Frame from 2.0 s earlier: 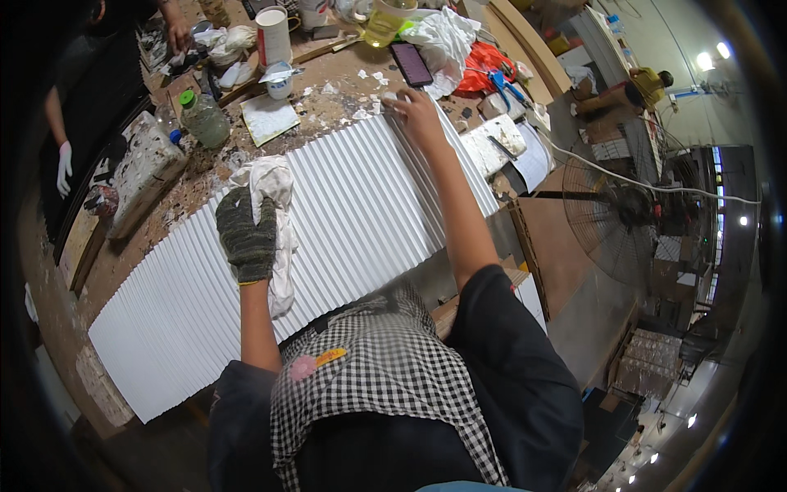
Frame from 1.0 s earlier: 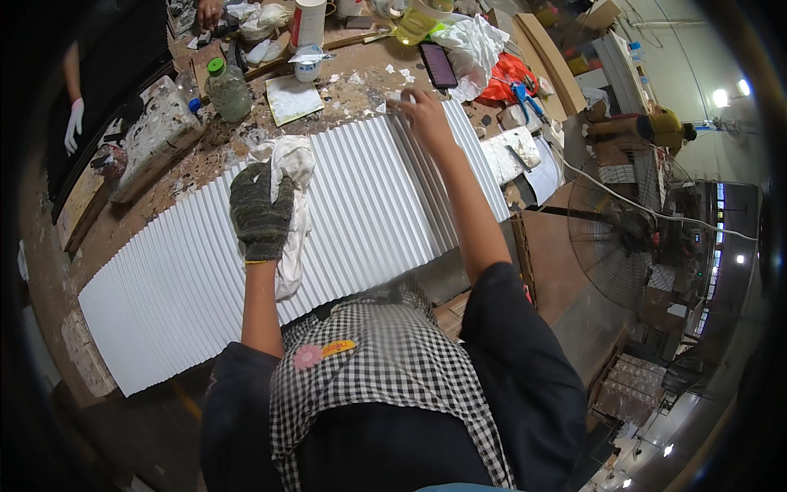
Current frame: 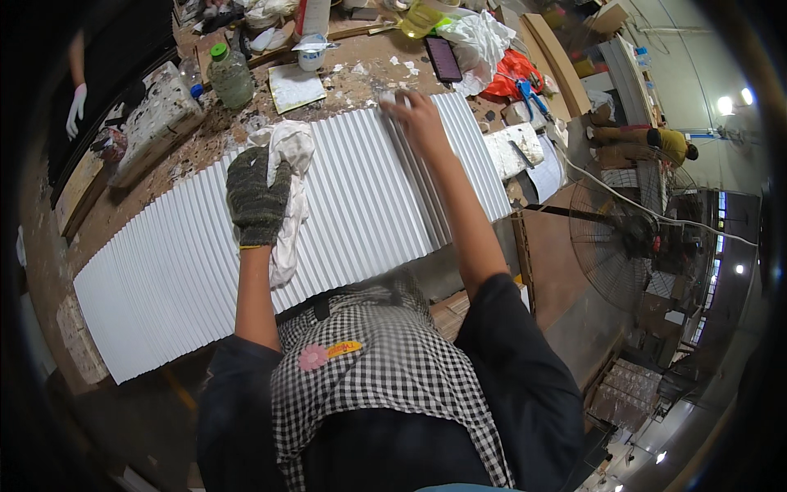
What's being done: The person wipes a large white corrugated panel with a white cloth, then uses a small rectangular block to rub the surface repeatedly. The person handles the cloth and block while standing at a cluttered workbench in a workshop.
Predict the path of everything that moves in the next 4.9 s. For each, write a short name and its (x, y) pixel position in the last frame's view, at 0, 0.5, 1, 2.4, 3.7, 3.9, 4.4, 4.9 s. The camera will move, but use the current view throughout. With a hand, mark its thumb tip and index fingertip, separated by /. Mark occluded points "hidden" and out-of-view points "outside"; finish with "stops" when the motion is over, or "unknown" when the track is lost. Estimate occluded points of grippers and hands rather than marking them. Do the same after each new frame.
small rectangular sanding block: (387, 100) (434, 209) (378, 92) (403, 180) (450, 255) (430, 228) (454, 223) (441, 198)
right hand: (404, 118)/(383, 105) (452, 216)/(428, 205) (392, 103)/(373, 92) (421, 191)/(400, 178) (459, 265)/(439, 255) (446, 242)/(427, 228) (466, 238)/(451, 223) (454, 209)/(437, 195)

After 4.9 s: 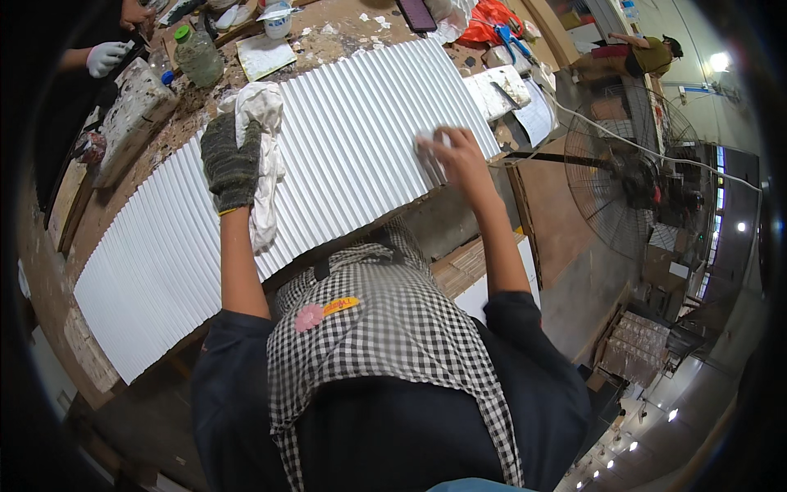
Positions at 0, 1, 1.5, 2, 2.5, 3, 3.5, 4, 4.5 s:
small rectangular sanding block: (425, 144) (386, 74) (449, 173) (468, 107) (428, 50) (460, 107) (502, 183) (481, 190) (473, 190)
right hand: (440, 155)/(421, 141) (402, 82)/(384, 68) (458, 184)/(446, 163) (475, 120)/(466, 100) (438, 58)/(424, 41) (477, 118)/(455, 101) (508, 197)/(502, 171) (478, 197)/(489, 180) (466, 189)/(481, 182)

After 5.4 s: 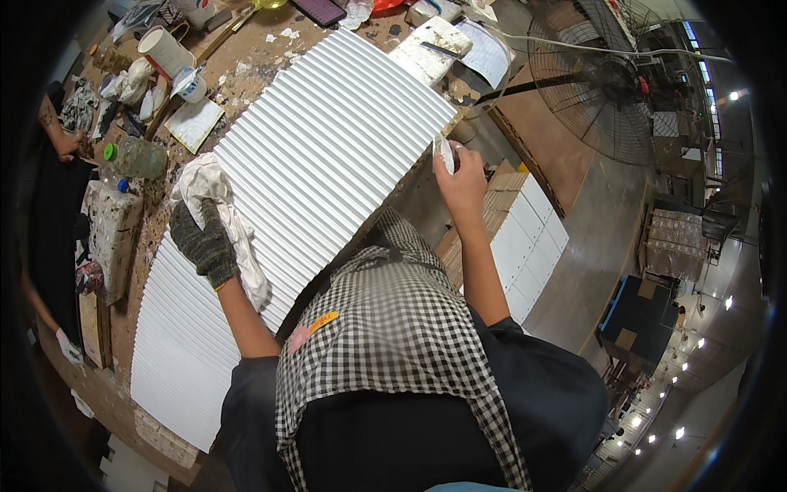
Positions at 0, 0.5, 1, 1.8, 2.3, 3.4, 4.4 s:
white cloth: (223, 208) (224, 207) (223, 207) (225, 207) (232, 186) (420, 95) (438, 193)
small rectangular sanding block: (444, 154) (445, 155) (441, 123) (405, 146) (353, 170) stops
left hand: (206, 198)/(186, 199) (205, 199)/(184, 198) (205, 198)/(186, 198) (208, 199)/(185, 200) (221, 212)/(193, 202) (248, 200)/(238, 184) (301, 208)/(285, 181)
right hand: (435, 158)/(450, 145) (436, 160)/(450, 147) (453, 137)/(446, 109) (420, 154)/(398, 135) (328, 188)/(309, 146) (406, 96)/(398, 92) (456, 165)/(441, 158)

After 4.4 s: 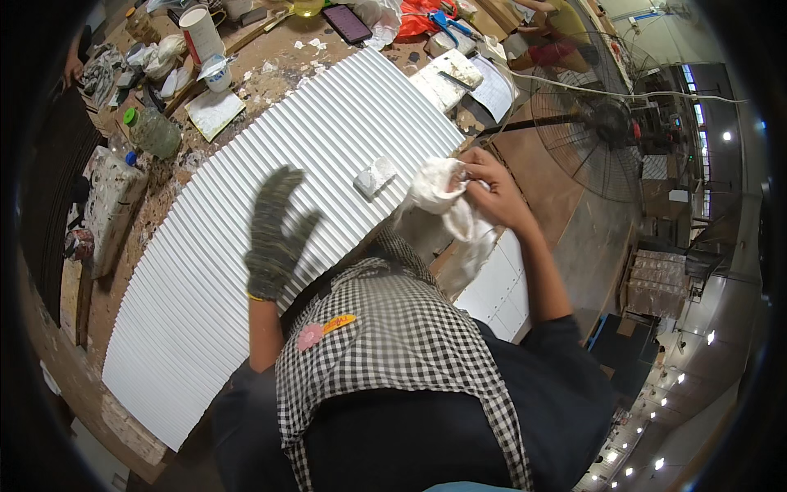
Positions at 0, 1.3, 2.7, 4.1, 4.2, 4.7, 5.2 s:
white cloth: (445, 209) (190, 235) (188, 239) (199, 240) (198, 238) (197, 226) (201, 226)
small rectangular sanding block: (375, 177) (463, 136) (466, 156) (386, 22) (402, 30) (325, 108) (366, 162)
left hand: (315, 207)/(303, 178) (204, 219)/(173, 219) (204, 220)/(170, 223) (213, 226)/(174, 229) (213, 224)/(174, 226) (211, 215)/(173, 214) (212, 215)/(175, 214)
right hand: (465, 185)/(451, 177) (468, 133)/(455, 129) (476, 162)/(467, 140) (390, 33)/(391, 15) (401, 42)/(406, 30) (338, 118)/(320, 103) (379, 170)/(366, 149)

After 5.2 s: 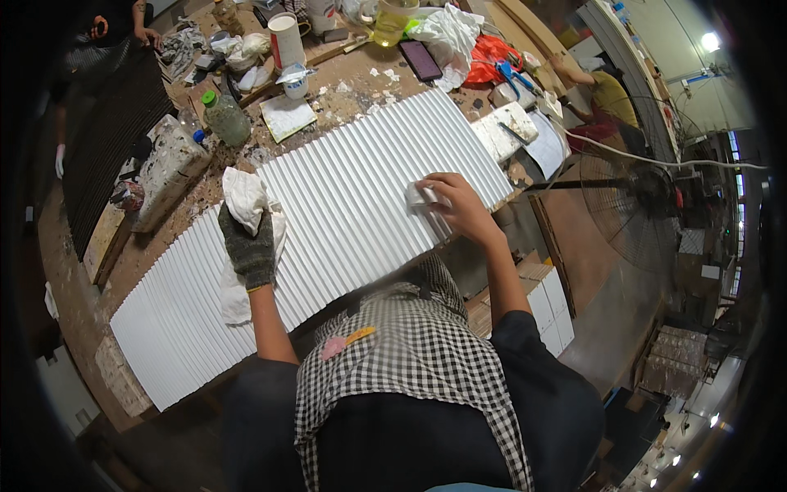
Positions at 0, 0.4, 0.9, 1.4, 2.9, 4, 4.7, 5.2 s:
white cloth: (252, 218) (239, 230) (228, 242) (227, 243) (226, 265) (228, 259) (230, 266) (230, 251)
small rectangular sanding block: (418, 196) (418, 200) (418, 200) (418, 200) (362, 124) (345, 120) (390, 278) (306, 131)
left hand: (265, 210)/(230, 200) (252, 222)/(216, 220) (241, 233)/(216, 237) (243, 234)/(219, 240) (206, 250)/(178, 247) (208, 242)/(179, 239) (206, 246)/(180, 243) (213, 239)/(203, 246)
right hand: (428, 206)/(421, 184) (433, 74)/(435, 72) (417, 63)/(405, 56) (417, 62)/(402, 55) (368, 138)/(352, 125) (354, 127)/(337, 118) (410, 286)/(386, 281) (324, 141)/(303, 136)

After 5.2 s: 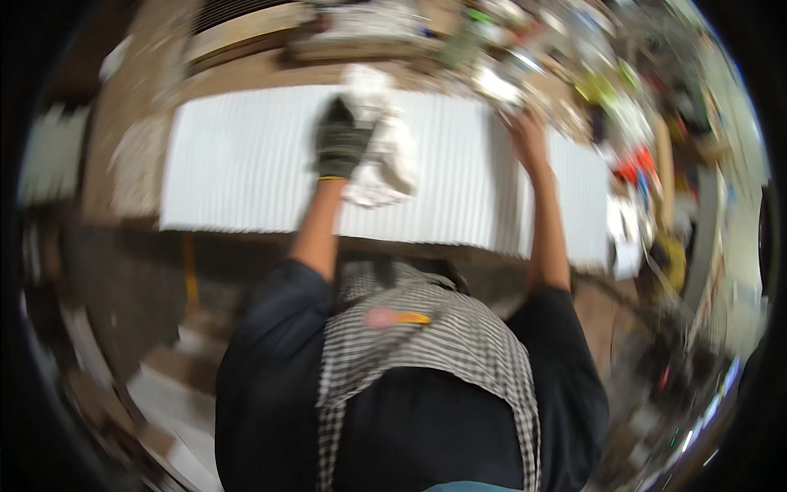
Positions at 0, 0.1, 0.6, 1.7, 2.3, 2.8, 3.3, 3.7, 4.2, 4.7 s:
white cloth: (384, 138) (391, 130) (419, 125) (326, 145) (324, 154) (327, 151) (322, 152) (329, 154) stops
small rectangular sanding block: (510, 108) (515, 150) (516, 136) (478, 87) (442, 193) (447, 147) (436, 95) (430, 197) (445, 82) (419, 191)
left hand: (384, 115)/(356, 113) (390, 116)/(366, 103) (414, 108)/(386, 78) (323, 136)/(282, 122) (319, 143)/(279, 127) (321, 143)/(279, 129) (316, 138)/(280, 128) (321, 143)/(282, 129) stops
right hand: (513, 126)/(502, 109) (513, 170)/(503, 152) (510, 148)/(505, 132) (488, 99)/(475, 84) (459, 222)/(441, 201) (469, 166)/(443, 147) (458, 115)/(433, 96) (451, 214)/(425, 201) (458, 107)/(432, 90) (441, 205)/(413, 194)

